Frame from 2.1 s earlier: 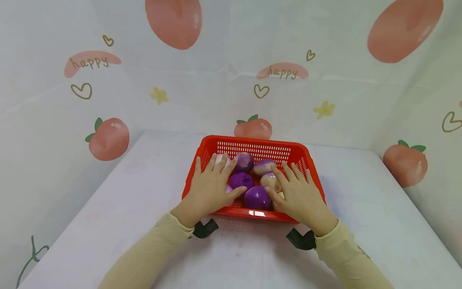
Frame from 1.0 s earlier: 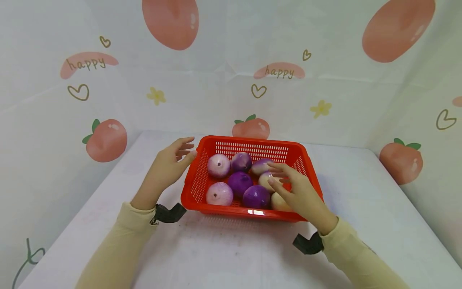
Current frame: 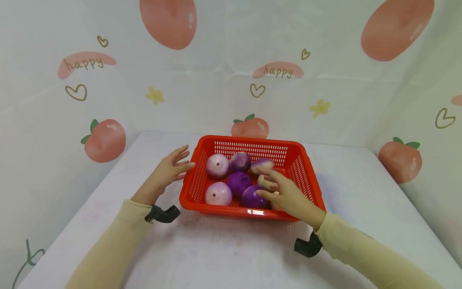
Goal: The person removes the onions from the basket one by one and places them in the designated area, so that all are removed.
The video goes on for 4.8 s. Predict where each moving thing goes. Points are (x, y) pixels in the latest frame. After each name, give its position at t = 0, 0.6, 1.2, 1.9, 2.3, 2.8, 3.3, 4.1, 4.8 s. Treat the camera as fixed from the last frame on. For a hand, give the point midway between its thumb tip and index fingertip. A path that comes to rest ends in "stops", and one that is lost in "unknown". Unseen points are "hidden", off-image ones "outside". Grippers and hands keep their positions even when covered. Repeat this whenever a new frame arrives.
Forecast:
glossy deep purple onion: (254, 197) (254, 197) (254, 198) (254, 198) (254, 198) (253, 198) (254, 198) (261, 184) (327, 125)
half purple, half cream onion: (268, 181) (270, 179) (271, 179) (275, 178) (278, 177) (284, 180) stops
left hand: (188, 155) (189, 160) (191, 163) (191, 163) (191, 164) (190, 162) stops
right hand: (253, 182) (255, 187) (252, 194) (249, 197) (249, 198) (248, 198) (248, 198) (256, 182) (328, 122)

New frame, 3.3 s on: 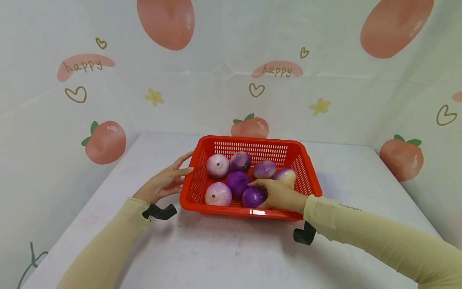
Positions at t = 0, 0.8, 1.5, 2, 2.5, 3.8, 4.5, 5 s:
glossy deep purple onion: (254, 198) (261, 183) (327, 124) (332, 144) (325, 160) (322, 163) stops
right hand: (248, 198) (256, 182) (327, 120) (333, 139) (327, 156) (324, 158) (324, 158) (332, 149)

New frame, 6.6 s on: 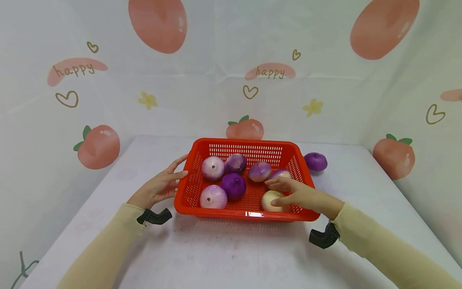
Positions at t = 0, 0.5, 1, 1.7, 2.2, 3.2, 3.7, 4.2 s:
cream-topped onion: (274, 202) (262, 202) (262, 202) (267, 191) (300, 153) (345, 159) (344, 163) (340, 163)
right hand: (267, 194) (263, 201) (259, 203) (264, 191) (300, 150) (347, 156) (347, 160) (343, 160)

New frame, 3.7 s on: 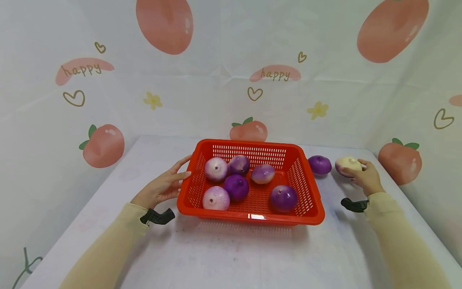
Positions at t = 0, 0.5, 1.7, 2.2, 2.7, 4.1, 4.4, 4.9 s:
right hand: (351, 164) (348, 163) (347, 164) (347, 164) (348, 164) (366, 141) (344, 137) (293, 165)

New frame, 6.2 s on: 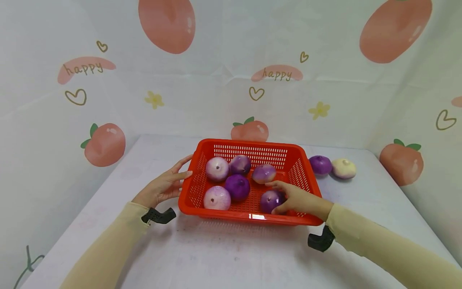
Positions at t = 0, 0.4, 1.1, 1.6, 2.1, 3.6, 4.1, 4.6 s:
half purple, half cream onion: (272, 202) (272, 203) (272, 196) (290, 172) (324, 153) (365, 162) (376, 158) (381, 159)
right hand: (266, 199) (265, 205) (267, 193) (291, 171) (324, 148) (368, 156) (379, 152) (378, 157)

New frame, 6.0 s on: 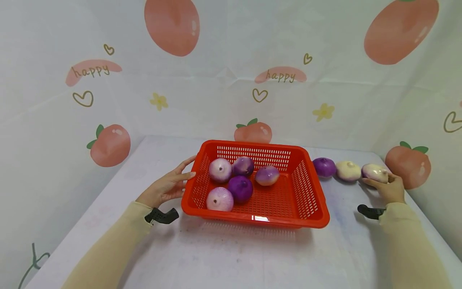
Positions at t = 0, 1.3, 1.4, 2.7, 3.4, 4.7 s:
right hand: (372, 175) (379, 175) (380, 175) (386, 161) (294, 125) (235, 186)

